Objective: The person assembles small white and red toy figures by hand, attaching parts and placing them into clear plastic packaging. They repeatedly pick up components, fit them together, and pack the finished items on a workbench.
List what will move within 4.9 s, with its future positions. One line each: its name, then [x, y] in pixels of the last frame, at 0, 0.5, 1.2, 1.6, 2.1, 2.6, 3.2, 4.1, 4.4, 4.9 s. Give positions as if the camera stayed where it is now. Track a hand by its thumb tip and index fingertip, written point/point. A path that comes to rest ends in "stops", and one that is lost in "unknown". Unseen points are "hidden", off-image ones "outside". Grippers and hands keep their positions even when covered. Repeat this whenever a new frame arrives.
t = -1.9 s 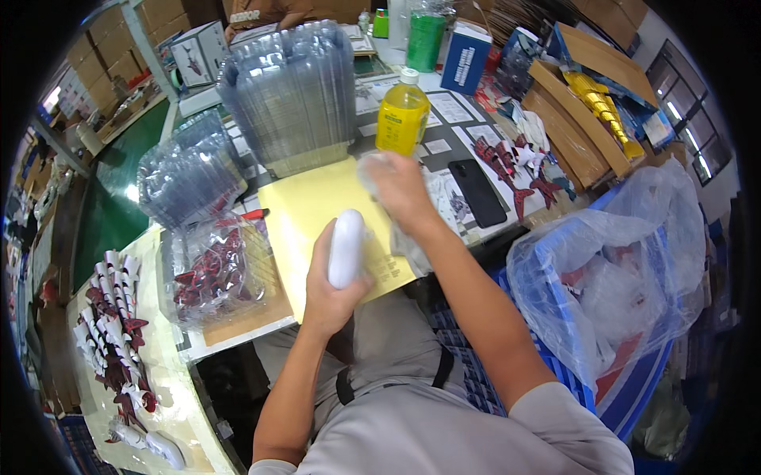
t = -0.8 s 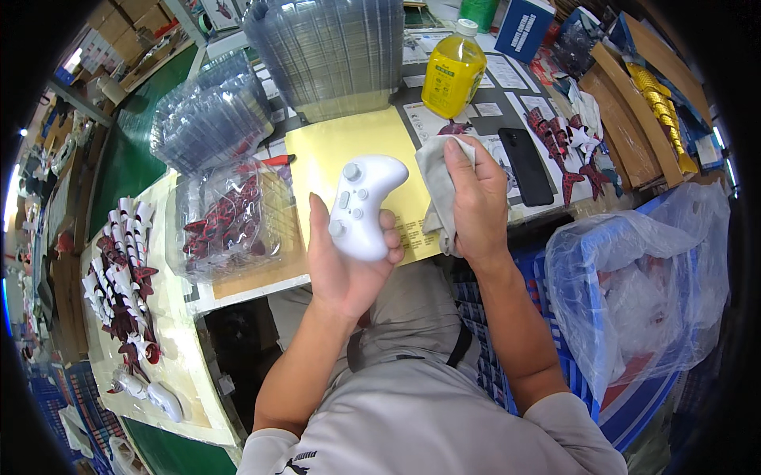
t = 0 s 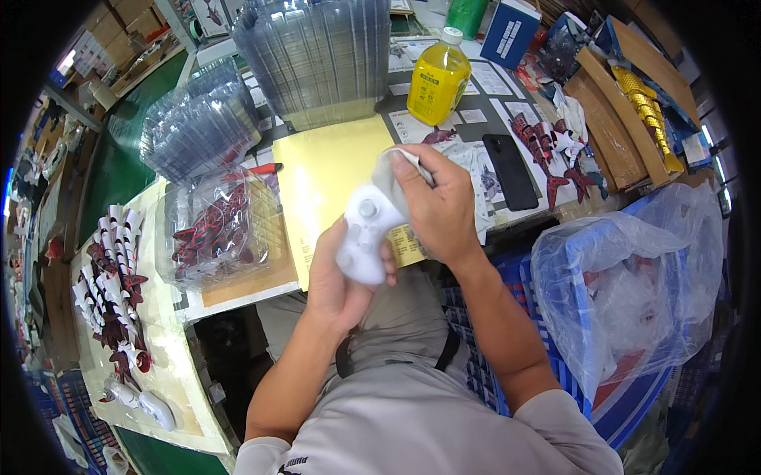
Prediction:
white game controller: [367, 233] [353, 236] [347, 232] [298, 293] [315, 316] [296, 309] [274, 333] stops
grey wiping cloth: [392, 178] [440, 38] [439, 159] stops
red utility knife: [260, 170] [260, 170] [260, 170] [260, 170] [275, 145] [333, 214] [300, 326] [280, 346] stops
left hand: [329, 216]/[376, 218] [312, 233]/[352, 210] [306, 229]/[351, 208] [286, 331]/[302, 253] [303, 345]/[314, 280] [305, 342]/[284, 273] [303, 361]/[256, 301] [302, 355]/[266, 304] stops
right hand: [398, 160]/[395, 156] outside [492, 178]/[491, 173] [293, 161]/[292, 151] [299, 154]/[304, 155] [360, 237]/[356, 245] [328, 337]/[324, 327] [300, 341]/[289, 336] [296, 342]/[291, 335] [303, 341]/[295, 334]

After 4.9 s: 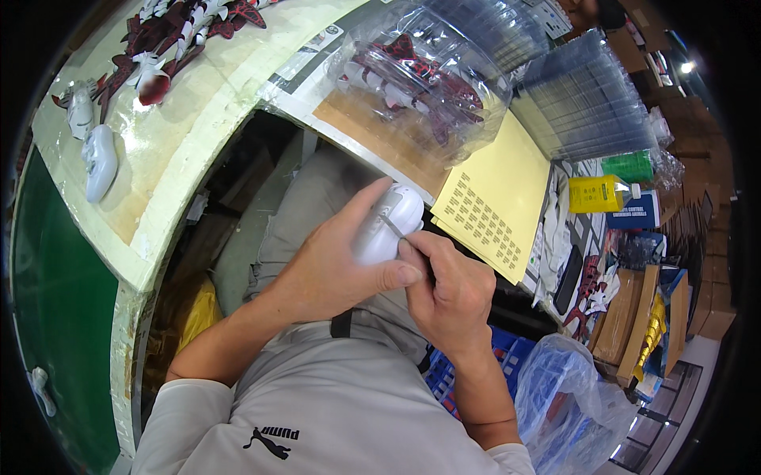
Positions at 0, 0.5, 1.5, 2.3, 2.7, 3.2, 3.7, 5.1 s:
white game controller: [388, 223] [391, 221] [334, 177] [524, 89] [487, 95] outside outside outside
red utility knife: [409, 245] [421, 235] [500, 242] [473, 101] [478, 95] stops
clear blister pack with red toy shark: [420, 83] [420, 83] [420, 83] [420, 83] [418, 79] outside outside outside
left hand: [418, 273]/[383, 184] [417, 273]/[385, 185] [288, 150]/[356, 156] [478, 139]/[468, 102] [382, 24]/[361, 43] outside outside [52, 192]/[45, 195]
right hand: [404, 254]/[410, 242] [418, 240]/[425, 231] [504, 256]/[486, 237] [490, 97]/[497, 85] [488, 118]/[490, 113] [517, 88]/[504, 65] [347, 171]/[352, 168] [432, 173]/[427, 199]

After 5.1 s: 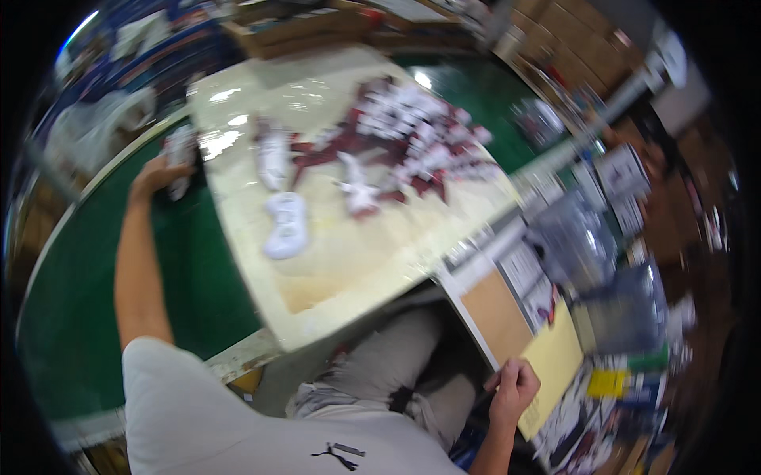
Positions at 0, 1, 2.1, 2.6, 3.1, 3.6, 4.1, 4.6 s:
white and red toy shark body: [181, 152] [210, 153] [491, 356] [460, 378] [446, 413] [456, 409] [464, 403] [469, 406]
white game controller: [178, 182] hidden [259, 192] stops
left hand: [187, 172]/[175, 163] [205, 165]/[213, 152] [496, 399]/[510, 358] [497, 386]/[489, 372] [487, 438]/[495, 413] [495, 432]/[500, 402] [497, 425]/[503, 394] [500, 428]/[510, 397]
right hand: [510, 358]/[500, 372] [555, 434]/[552, 438] [568, 407]/[579, 403] [483, 435]/[489, 418] [532, 406]/[533, 404] [532, 407]/[533, 404] [535, 403]/[533, 404] [532, 405]/[526, 400]

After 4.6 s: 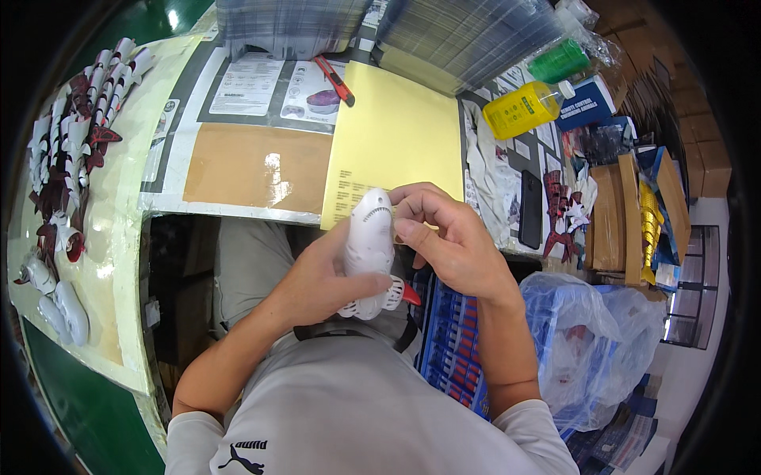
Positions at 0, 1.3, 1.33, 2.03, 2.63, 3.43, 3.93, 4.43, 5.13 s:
white and red toy shark body: [371, 253] [330, 255] [325, 257] [194, 266] [122, 281] [104, 225] [121, 228] [140, 232] [161, 222]
white and red segmented toy tail: hidden hidden hidden [96, 111] [113, 94] [242, 153] [256, 206] [265, 199] [269, 205]
left hand: [386, 284]/[377, 225] [342, 294]/[326, 218] [338, 294]/[321, 218] [196, 288]/[203, 236] [95, 299]/[119, 248] [67, 254]/[93, 186] [90, 261]/[108, 177] [109, 256]/[126, 186] [123, 243]/[148, 196]
right hand: [399, 225]/[392, 221] [323, 206]/[321, 206] [316, 201]/[317, 206] [119, 124]/[119, 107] [103, 66]/[115, 62] [198, 131]/[197, 110] [224, 252]/[225, 194] [237, 240]/[237, 183] [253, 226]/[249, 194]

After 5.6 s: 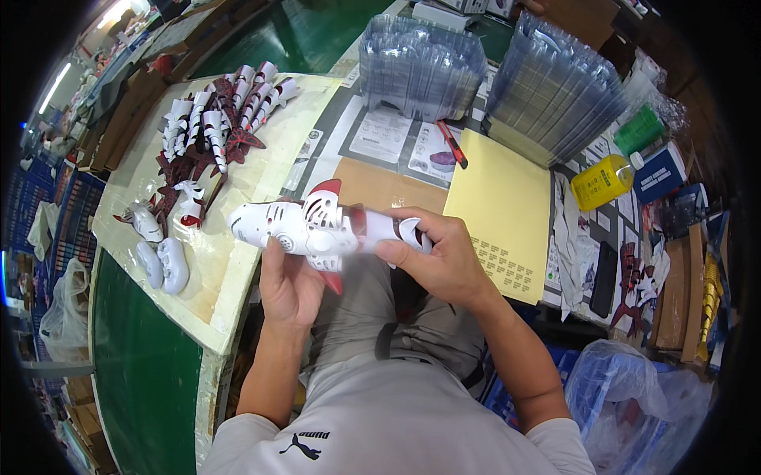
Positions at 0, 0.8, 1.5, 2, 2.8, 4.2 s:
white and red toy shark body: [297, 228] [336, 272] [239, 296] [285, 282] [283, 276] [337, 257]
white and red segmented toy tail: [398, 232] [405, 233] [246, 209] [323, 196] [300, 191] [437, 250]
clear plastic blister tray: hidden hidden hidden hidden [427, 9] [388, 165]
left hand: [264, 240]/[285, 202] [313, 299]/[312, 241] [249, 299]/[255, 269] [300, 290]/[292, 243] [302, 279]/[275, 223] [285, 211]/[361, 200]
right hand: [378, 250]/[383, 219] [401, 195]/[391, 218] [422, 58]/[432, 56] [417, 56]/[437, 61] [473, 14]/[473, 19] [440, 243]/[409, 245]

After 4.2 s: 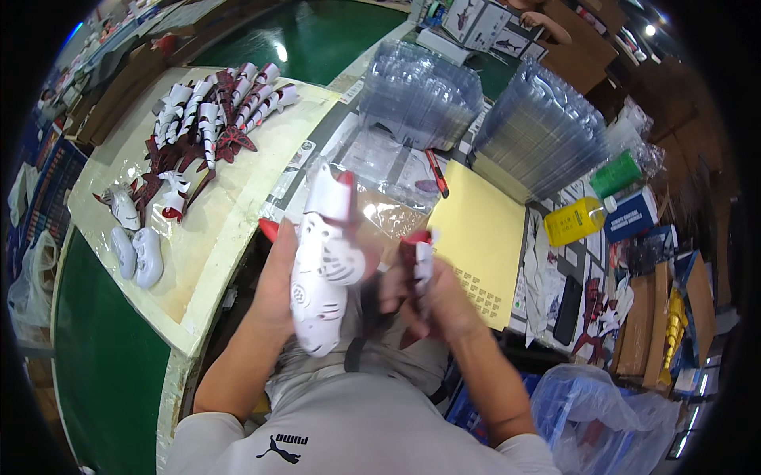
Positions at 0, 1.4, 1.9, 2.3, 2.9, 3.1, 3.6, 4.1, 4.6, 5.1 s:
white and red toy shark body: [323, 271] [369, 162] [377, 166] stops
white and red segmented toy tail: [419, 273] [369, 180] [367, 193] stops
clear plastic blister lid: hidden hidden hidden [551, 96] [562, 96] [591, 83] [372, 164] stops
white game controller: [147, 256] [147, 256] [147, 256] [147, 256] [147, 256] [147, 256] [147, 256] [147, 256] [300, 257] [356, 238]
left hand: [278, 219]/[351, 217] [336, 189]/[343, 160] [321, 157]/[334, 130] [525, 112]/[547, 109] [539, 130]/[559, 128] [475, 44]/[480, 35] [334, 129]/[328, 120] [174, 225]/[145, 214] [237, 233]/[282, 237] [365, 275]/[356, 223]
right hand: [425, 266]/[391, 265] [391, 196]/[398, 171] [560, 116]/[567, 113] [565, 107]/[567, 120] [609, 103]/[606, 99] [659, 97]/[642, 77] [422, 136]/[416, 153] [475, 131]/[461, 128] [306, 254]/[305, 216] [415, 216]/[376, 220]

